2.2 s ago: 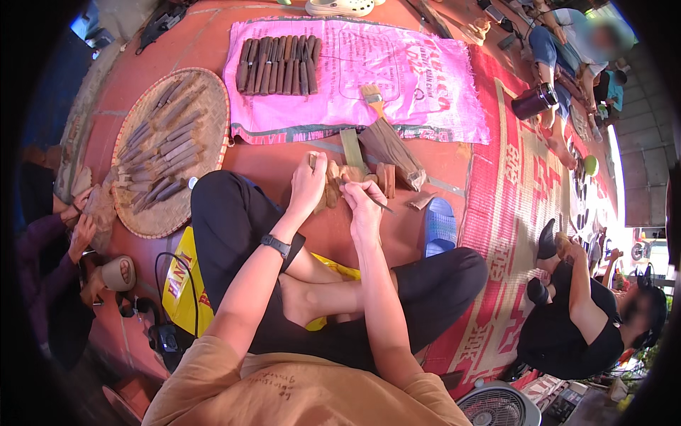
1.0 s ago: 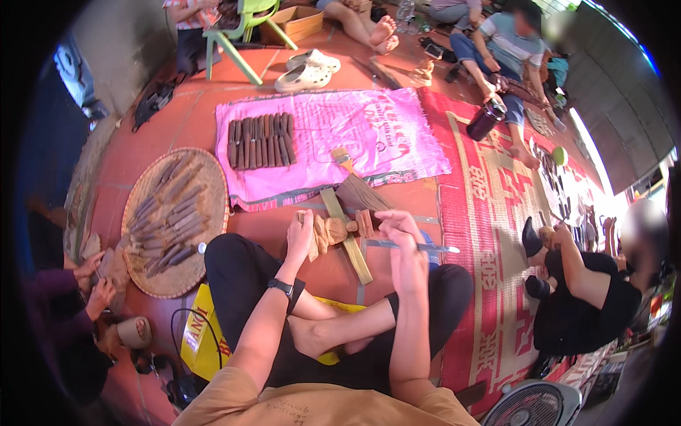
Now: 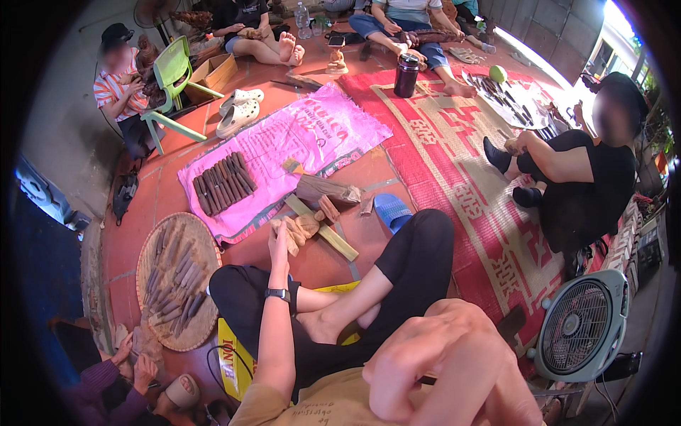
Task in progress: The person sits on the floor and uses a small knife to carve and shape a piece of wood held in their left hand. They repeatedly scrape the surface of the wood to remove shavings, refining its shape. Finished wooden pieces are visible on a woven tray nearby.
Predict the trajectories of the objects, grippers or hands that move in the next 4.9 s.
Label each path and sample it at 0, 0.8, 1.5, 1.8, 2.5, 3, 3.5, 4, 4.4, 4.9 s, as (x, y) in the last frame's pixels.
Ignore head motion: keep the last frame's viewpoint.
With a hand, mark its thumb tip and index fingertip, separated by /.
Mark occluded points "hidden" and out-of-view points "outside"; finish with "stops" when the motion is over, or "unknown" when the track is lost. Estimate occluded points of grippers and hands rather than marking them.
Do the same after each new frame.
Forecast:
thin metal carving knife: hidden (342, 207) (327, 227) (331, 224) (332, 224) (328, 226) (332, 228) (329, 206) (339, 209) (323, 216)
left hand: (282, 222)/(282, 219) (277, 223)/(280, 221) (280, 223)/(281, 223) (284, 224)/(273, 223) (289, 227)/(275, 216) (294, 232)/(275, 216) (292, 227)/(274, 214) (295, 229)/(273, 214) (273, 221)/(268, 220) (267, 223)/(279, 223)
right hand: outside (330, 191)/(319, 200) (332, 211)/(303, 218) (333, 210)/(308, 225) (326, 212)/(314, 218) (319, 221)/(315, 221) (319, 223)/(318, 223) (331, 201)/(323, 201) (328, 204)/(324, 204) (314, 216)/(312, 218)

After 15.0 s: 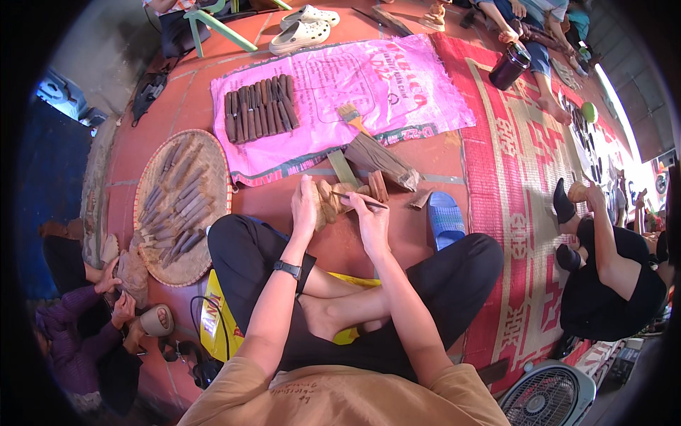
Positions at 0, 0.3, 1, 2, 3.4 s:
thin metal carving knife: (361, 199) (363, 197) (366, 197) (370, 189) (358, 189)
left hand: (304, 176)/(313, 177) (304, 177)/(312, 178) (303, 177)/(311, 178) (327, 188)/(310, 182) (323, 184)/(315, 188)
right hand: (356, 194)/(349, 195) (358, 190)/(351, 189) (364, 193)/(357, 192) (365, 184)/(360, 181) (351, 186)/(349, 184)

